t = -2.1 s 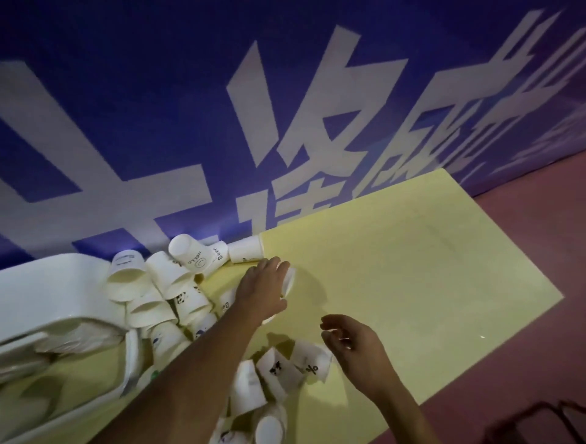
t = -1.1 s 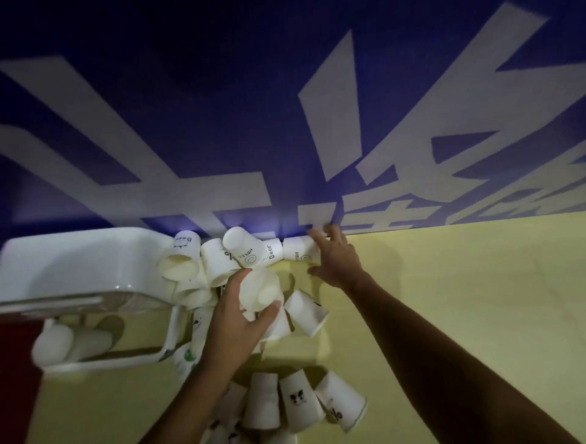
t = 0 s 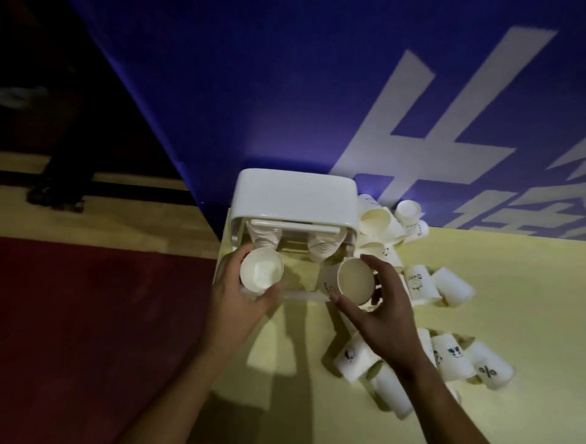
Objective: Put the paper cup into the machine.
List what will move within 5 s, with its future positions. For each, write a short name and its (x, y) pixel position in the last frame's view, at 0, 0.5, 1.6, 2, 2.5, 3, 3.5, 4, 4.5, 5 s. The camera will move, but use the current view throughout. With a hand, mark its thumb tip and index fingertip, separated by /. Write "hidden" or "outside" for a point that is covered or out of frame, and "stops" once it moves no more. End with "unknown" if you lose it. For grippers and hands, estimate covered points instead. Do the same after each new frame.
paper cup with HELLO smiley: (348, 280) (310, 274) (256, 267) (256, 267) (256, 267) (256, 267) (256, 267) hidden hidden hidden
white paper cup: (452, 287) (452, 287) (452, 287) (452, 287) (456, 297) (477, 287) (359, 292) (244, 272) (253, 256) (254, 265)
paper cup with percent sign: (489, 365) (489, 365) (489, 365) (489, 365) (489, 365) (494, 346) (457, 286) (320, 283) (298, 274) (280, 264)
left hand: (281, 289)/(258, 251) (269, 285)/(254, 250) (264, 283)/(268, 260) (448, 319)/(455, 292) (456, 308)/(473, 284) (500, 310)/(479, 269) (388, 315)/(357, 272) (263, 292)/(233, 255) (264, 274)/(245, 238) (264, 278)/(246, 248)
right hand: (335, 297)/(360, 260) (292, 291)/(319, 254) (276, 281)/(293, 253) (466, 344)/(465, 334) (505, 403)/(523, 362) (500, 375)/(510, 343) (448, 305)/(466, 266) (305, 302)/(333, 263) (282, 290)/(313, 257) (264, 279)/(291, 244)

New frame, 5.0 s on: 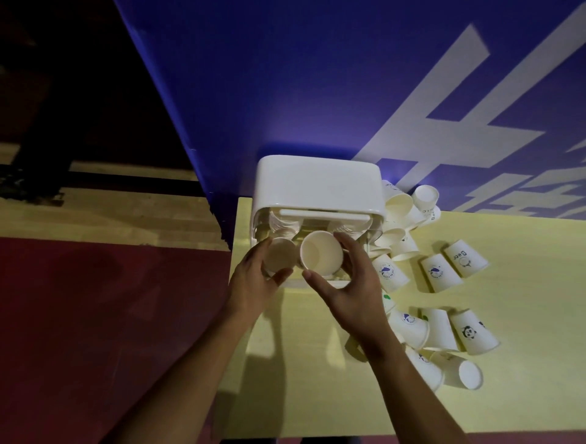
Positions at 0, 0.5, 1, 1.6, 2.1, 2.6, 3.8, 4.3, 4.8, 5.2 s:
paper cup with percent sign: (320, 255) (282, 255) (286, 255) (286, 255) (286, 255) (286, 255) hidden hidden hidden hidden
paper cup with HELLO smiley: (424, 200) (424, 200) (424, 200) (424, 197) (473, 201) (443, 228) (282, 248) (283, 255) hidden hidden
paper cup with Deer drawing: (466, 258) (466, 258) (466, 258) (466, 258) (453, 261) (481, 255) (354, 268) (332, 249) (285, 255) (285, 255)
left hand: (294, 269)/(270, 239) (286, 279)/(274, 238) (296, 274)/(292, 243) (443, 214)/(419, 193) (492, 207)/(472, 184) (461, 242)/(443, 201) (296, 267)/(278, 228) (302, 275)/(283, 242) (282, 285)/(267, 238) (281, 286)/(272, 238)
right hand: (305, 271)/(331, 234) (271, 271)/(289, 234) (339, 275)/(343, 258) (519, 300)/(518, 293) (479, 273)/(486, 265) (496, 259)/(505, 247) (344, 288)/(372, 246) (321, 268)/(351, 227) (268, 272)/(289, 232) (273, 268)/(287, 230)

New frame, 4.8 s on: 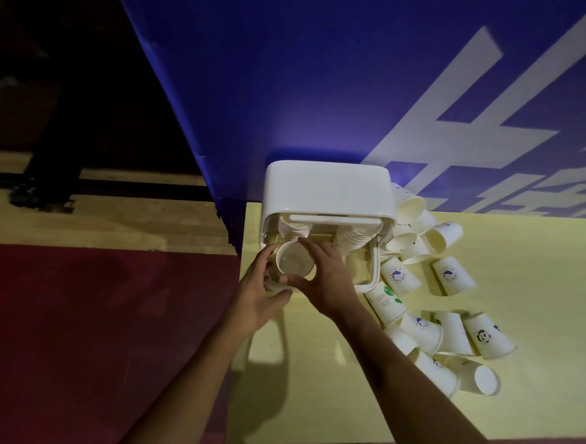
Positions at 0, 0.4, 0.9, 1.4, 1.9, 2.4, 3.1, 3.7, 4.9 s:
paper cup with blue logo: (453, 276) (453, 276) (453, 276) (457, 287) (484, 257) (439, 261) (298, 260) (296, 260) hidden
paper cup with Deer drawing: (443, 237) (443, 237) (443, 237) (443, 237) (448, 235) (441, 241) (385, 263) (360, 266) (298, 256)
left hand: (293, 291)/(277, 244) (292, 292)/(282, 243) (411, 275)/(406, 244) (455, 282)/(471, 280) (506, 267)/(478, 238) (461, 274)/(431, 247) (319, 275)/(287, 243) (313, 269)/(288, 238) (289, 283)/(277, 248)
right hand: (278, 278)/(299, 238) (284, 274)/(296, 235) (434, 297)/(433, 285) (548, 309)/(543, 303) (473, 254)/(473, 226) (448, 256)/(448, 226) (377, 282)/(399, 248) (348, 285)/(374, 248) (301, 277)/(319, 237)

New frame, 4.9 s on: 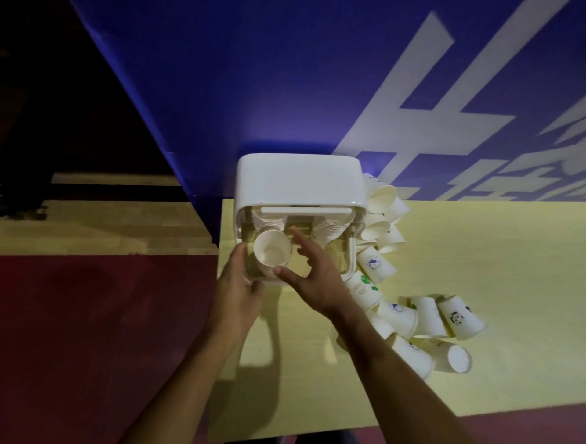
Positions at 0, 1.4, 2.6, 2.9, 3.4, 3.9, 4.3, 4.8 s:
paper cup with small lettering: (378, 193) (409, 188) (382, 244) (298, 259) (270, 242) (267, 248) hidden hidden
paper cup with percent sign: (396, 209) (418, 207) (449, 214) (375, 236) (347, 246) (300, 238) (276, 242) (269, 247)
left hand: (264, 276)/(251, 242) (415, 211)/(403, 178) (398, 265)/(375, 221) (315, 286)/(290, 241) (284, 261)/(261, 224) (289, 278)/(262, 225) (249, 242)/(253, 225) (254, 251)/(259, 231)
right hand: (273, 268)/(292, 229) (426, 233)/(432, 217) (456, 220)/(452, 212) (368, 259)/(373, 233) (326, 270)/(350, 234) (282, 263)/(308, 226) (256, 266)/(281, 228) (261, 262)/(279, 230)

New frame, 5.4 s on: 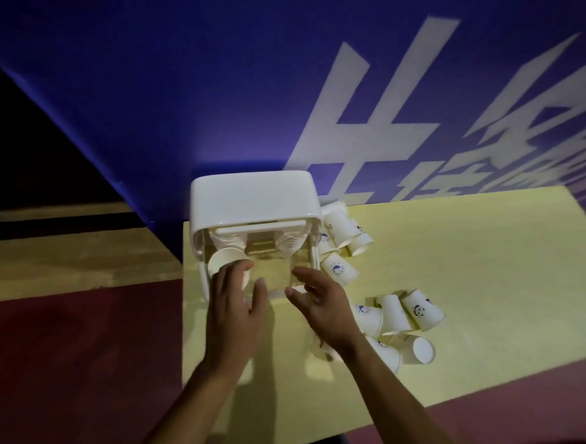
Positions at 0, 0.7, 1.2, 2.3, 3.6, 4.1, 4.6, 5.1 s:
paper cup with Deer drawing: (341, 228) (342, 222) (360, 227) hidden (293, 269) (287, 271) hidden hidden
paper cup with panda print: (359, 240) (359, 240) (359, 240) (394, 215) (344, 265) (309, 262) (294, 270) (296, 266)
left hand: (259, 279)/(253, 263) (364, 222)/(334, 231) (381, 228)/(346, 220) (345, 234)/(358, 219) (306, 286)/(290, 251) (303, 284)/(285, 263) (296, 294)/(284, 263) (387, 364)/(385, 332)
right hand: (286, 288)/(292, 270) (436, 287)/(434, 283) (403, 235)/(412, 220) (396, 226)/(406, 212) (334, 278)/(359, 247) (303, 278)/(318, 244) (289, 286)/(298, 248) (430, 323)/(427, 314)

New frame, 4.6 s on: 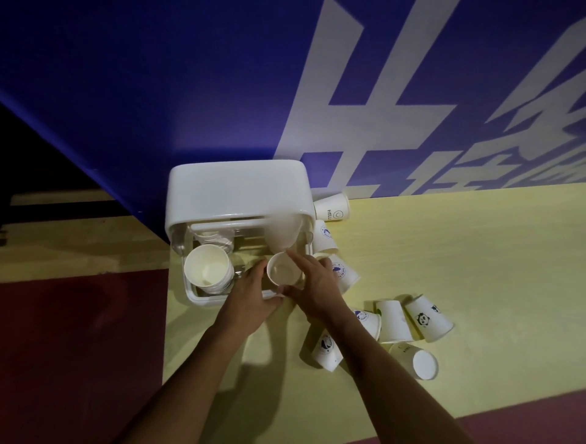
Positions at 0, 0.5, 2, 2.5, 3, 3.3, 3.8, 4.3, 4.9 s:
paper cup with dark round logo: (370, 366) (370, 366) (293, 286) (285, 265) (279, 269) hidden hidden hidden hidden
paper cup with HELLO smiley: (417, 362) (417, 362) (396, 285) (344, 264) (301, 263) (299, 266) (290, 267) stops
paper cup with green leaf print: (393, 321) (393, 321) (393, 321) (393, 321) (393, 321) (393, 321) (393, 321) (393, 321) (408, 328)
left hand: (283, 296)/(273, 261) (377, 384)/(378, 346) (319, 306)/(290, 275) (302, 279)/(276, 249) (288, 284)/(266, 252) (273, 261)/(282, 258) (271, 265)/(276, 254) (289, 276)/(282, 260) (399, 322)/(417, 312)
right hand: (275, 288)/(288, 246) (432, 338)/(429, 327) (394, 300)/(386, 285) (326, 286)/(346, 257) (287, 288)/(304, 255) (279, 286)/(299, 251) (280, 283)/(296, 249) (320, 288)/(332, 261) (500, 361)/(504, 349)

